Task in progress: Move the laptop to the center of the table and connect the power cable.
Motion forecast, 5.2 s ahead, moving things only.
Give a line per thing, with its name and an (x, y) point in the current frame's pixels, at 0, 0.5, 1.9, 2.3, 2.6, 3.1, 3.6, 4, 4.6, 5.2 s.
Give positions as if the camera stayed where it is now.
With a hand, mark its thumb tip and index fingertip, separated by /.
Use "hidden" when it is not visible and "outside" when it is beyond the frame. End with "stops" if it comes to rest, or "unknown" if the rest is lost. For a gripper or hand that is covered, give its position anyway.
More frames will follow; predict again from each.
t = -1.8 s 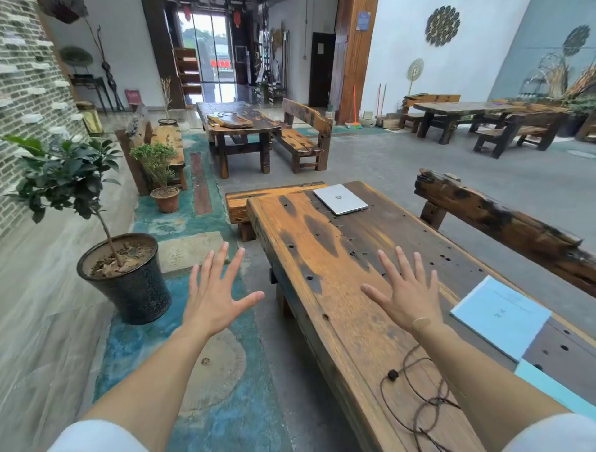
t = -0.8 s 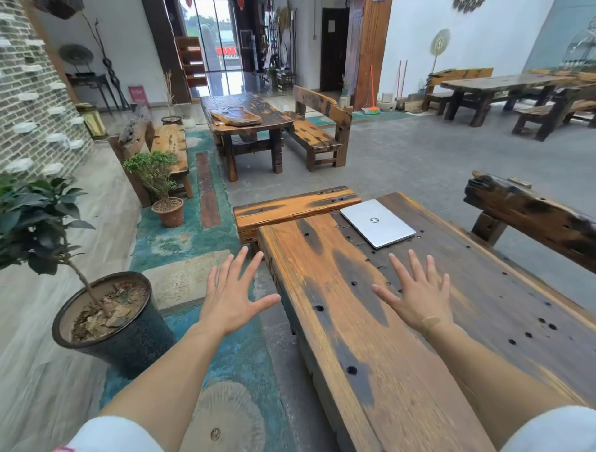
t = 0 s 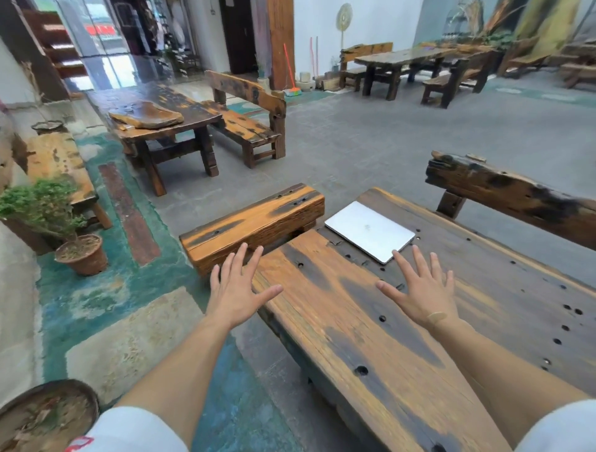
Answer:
silver HP laptop: (370, 231) (370, 231) (370, 231) (367, 231) (367, 236) (367, 233) (373, 229) (390, 250) (455, 379) outside
left hand: (280, 285)/(258, 246) (300, 238)/(289, 210) (346, 206)/(344, 196) (350, 217)/(345, 206) (351, 221)/(342, 211) (352, 218)/(339, 212) (353, 212)/(346, 211) (368, 228)/(365, 226) (434, 324)/(431, 314) outside
right hand: (378, 280)/(396, 249) (373, 251)/(394, 234) (386, 229)/(408, 234) (385, 239)/(407, 246) (386, 240)/(406, 251) (389, 241)/(405, 251) (399, 237)/(418, 247) (418, 263)/(439, 276) (495, 447)/outside outside

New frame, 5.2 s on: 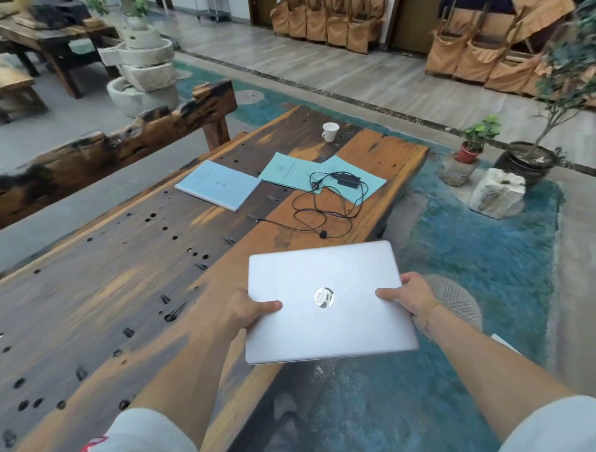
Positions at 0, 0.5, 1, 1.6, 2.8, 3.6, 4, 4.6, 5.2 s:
silver HP laptop: (327, 302) (310, 258) (270, 250) (260, 265) (259, 275) (256, 276) (255, 277) (256, 275) (259, 257)
left hand: (281, 302)/(266, 300) (273, 259)/(260, 260) (242, 260)/(227, 265) (239, 277)/(226, 291) (230, 292)/(211, 309) (281, 289)/(254, 267) (279, 288)/(256, 267) (278, 285)/(255, 265) (251, 248)/(245, 244)
right hand: (376, 294)/(395, 285) (346, 243)/(360, 236) (298, 227)/(306, 220) (277, 233)/(280, 226) (277, 241)/(273, 239) (298, 250)/(299, 249) (305, 247)/(299, 250) (325, 257)/(303, 250) (312, 249)/(305, 251)

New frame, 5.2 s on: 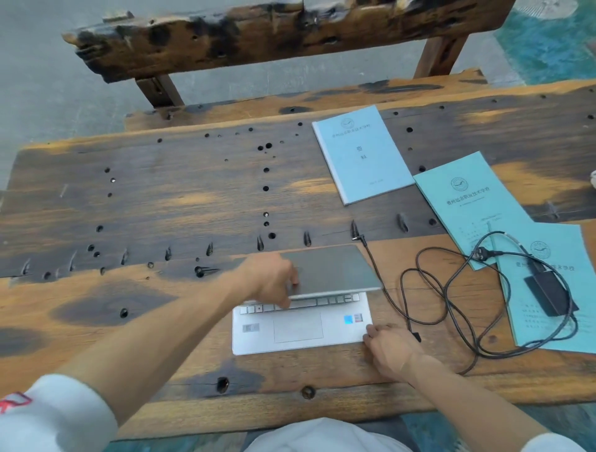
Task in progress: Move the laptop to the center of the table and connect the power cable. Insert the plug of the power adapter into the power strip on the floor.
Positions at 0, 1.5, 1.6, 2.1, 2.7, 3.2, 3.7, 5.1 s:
silver HP laptop: (305, 300) (294, 265) stops
left hand: (285, 304)/(292, 285) (351, 283)/(344, 254) (357, 284)/(350, 252) (361, 284)/(348, 249) (361, 285)/(350, 249) (361, 286)/(349, 249) (361, 286)/(349, 249) (363, 296)/(351, 258)
right hand: (375, 350)/(369, 335) (385, 255)/(383, 252) (382, 248)/(381, 243) (368, 238)/(371, 238) (369, 259)/(372, 261) (367, 257)/(370, 258) (365, 258)/(369, 259) (378, 287)/(381, 263)

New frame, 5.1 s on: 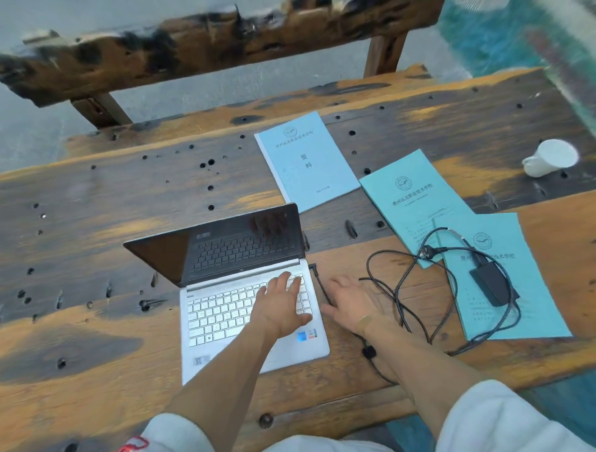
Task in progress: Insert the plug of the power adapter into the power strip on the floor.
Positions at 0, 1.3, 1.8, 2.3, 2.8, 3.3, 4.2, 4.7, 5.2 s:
black power adapter with cable: (492, 282) (492, 282) (492, 282) (491, 283) (494, 277) outside outside outside outside
left hand: (311, 312)/(297, 273) (477, 288)/(458, 261) (487, 265)/(461, 259) (465, 247)/(467, 262) (465, 251)/(472, 251) (521, 232)/(535, 243) outside outside outside
right hand: (324, 301)/(328, 275) (572, 317)/(572, 286) (540, 312)/(533, 283) (504, 303)/(504, 273) (498, 293)/(507, 285) (579, 304)/(594, 294) outside outside outside

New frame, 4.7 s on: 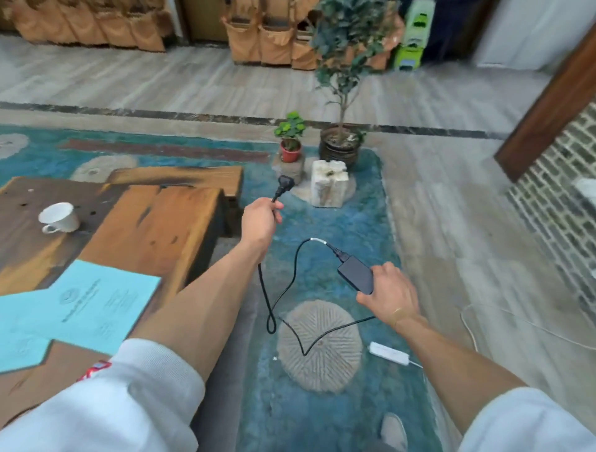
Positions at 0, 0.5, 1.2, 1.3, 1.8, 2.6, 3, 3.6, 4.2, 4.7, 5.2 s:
black power adapter with cable: (357, 275) (427, 294) (369, 342) (364, 347) (361, 358) (356, 366) (354, 367) (354, 367) (354, 371) (352, 374) (350, 355)
left hand: (272, 208)/(284, 210) (378, 229)/(370, 242) (356, 301)/(351, 298) (353, 307)/(349, 304) (360, 321)/(357, 319) (369, 334)/(368, 332) (374, 341)/(372, 338) (375, 344)/(371, 342) (375, 349)/(371, 344) (370, 351)/(372, 345) (370, 354)/(374, 347)
right hand: (360, 291)/(373, 278) (425, 310)/(434, 300) (368, 353)/(375, 347) (363, 356)/(370, 350) (357, 365)/(366, 360) (382, 352)/(386, 338) (386, 360)/(386, 347) stops

